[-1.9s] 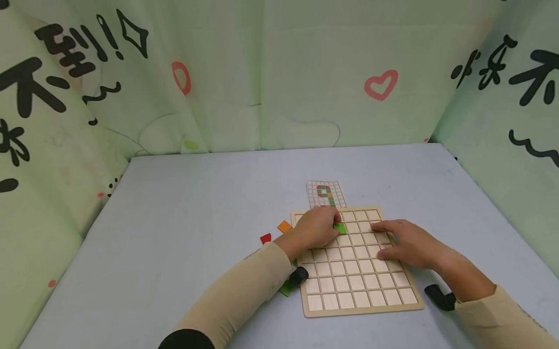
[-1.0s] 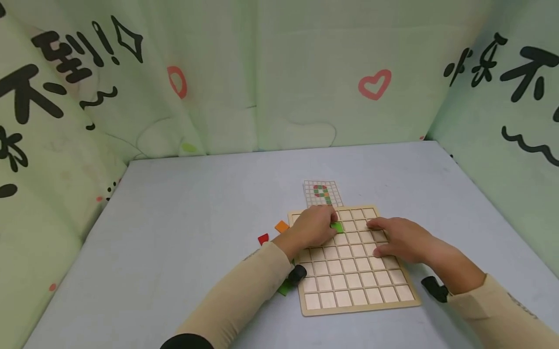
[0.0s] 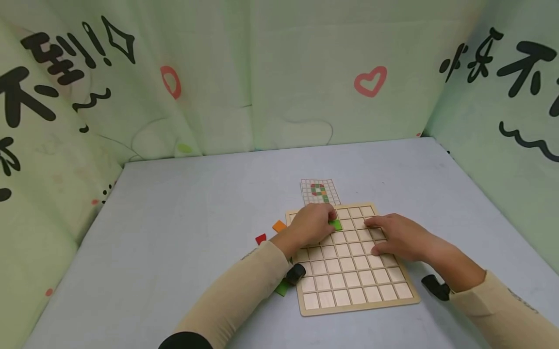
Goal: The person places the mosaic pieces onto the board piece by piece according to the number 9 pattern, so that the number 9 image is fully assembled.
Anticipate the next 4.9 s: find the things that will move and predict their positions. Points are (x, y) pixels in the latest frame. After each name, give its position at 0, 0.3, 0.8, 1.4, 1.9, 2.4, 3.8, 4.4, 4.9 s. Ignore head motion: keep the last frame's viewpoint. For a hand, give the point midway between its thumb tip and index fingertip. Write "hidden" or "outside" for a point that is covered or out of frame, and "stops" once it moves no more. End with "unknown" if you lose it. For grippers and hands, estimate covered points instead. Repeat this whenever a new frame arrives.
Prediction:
left hand: (345, 222) (346, 222) (346, 223) (338, 219) (322, 221) (293, 225) (273, 239) stops

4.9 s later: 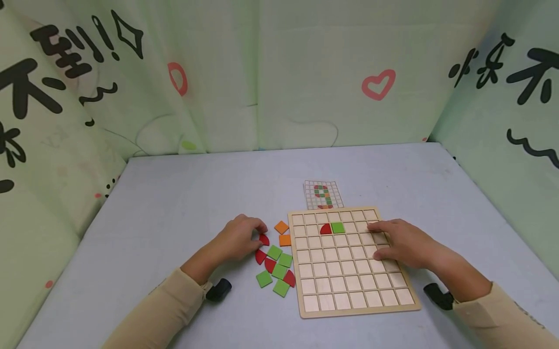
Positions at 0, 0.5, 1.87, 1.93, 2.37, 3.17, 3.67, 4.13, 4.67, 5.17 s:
red quarter-circle tile: (264, 239) (265, 239) (281, 231) (283, 230) (297, 226) (326, 223) (337, 224) (344, 224) (348, 225) (350, 226)
left hand: (276, 237) (276, 238) (292, 230) (294, 229) (308, 226) (337, 222) (346, 222) (354, 222) (357, 222) (359, 224)

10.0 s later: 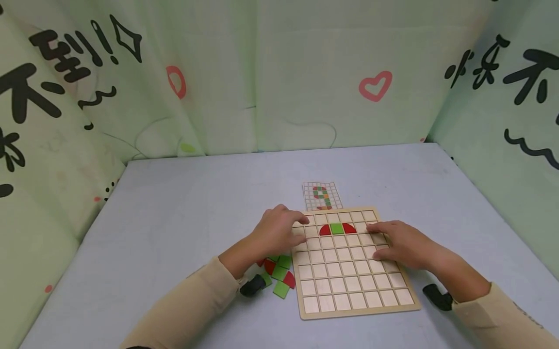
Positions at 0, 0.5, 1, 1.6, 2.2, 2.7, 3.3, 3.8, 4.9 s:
orange square tile: (281, 229) (281, 229) (281, 228) (280, 230) (279, 229) (278, 230) (279, 229) (284, 225) (320, 237)
left hand: (318, 230) (298, 229) (294, 228) (290, 228) (287, 227) (287, 227) (288, 227) (293, 225) (329, 236)

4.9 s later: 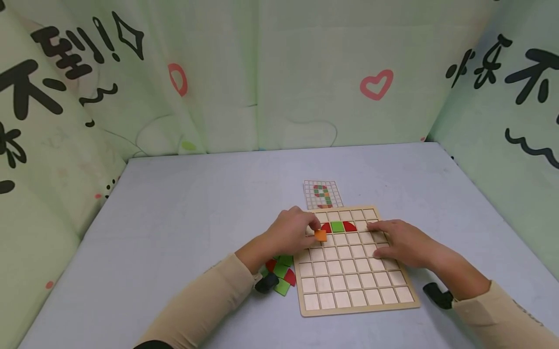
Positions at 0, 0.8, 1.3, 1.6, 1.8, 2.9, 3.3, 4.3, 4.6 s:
left hand: (330, 234) (334, 237) (334, 237) (334, 236) (333, 237) (338, 238) (339, 238) (307, 229) (300, 229)

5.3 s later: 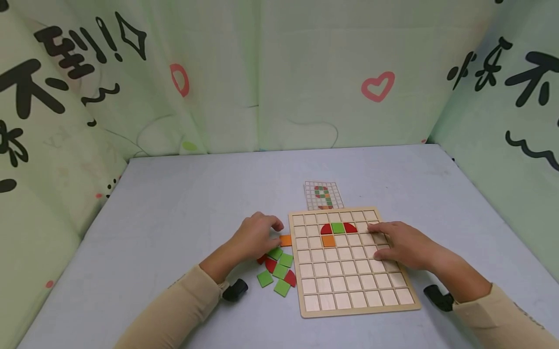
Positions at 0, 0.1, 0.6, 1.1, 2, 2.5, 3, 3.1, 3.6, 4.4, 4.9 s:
green square tile: (275, 253) (275, 253) (275, 253) (276, 253) (274, 247) (274, 245) (274, 245) (274, 245) (279, 240) (315, 238) (326, 238)
left hand: (292, 234) (292, 235) (288, 240) (287, 246) (288, 245) (286, 242) (285, 242) (285, 242) (290, 237) (326, 235) (337, 235)

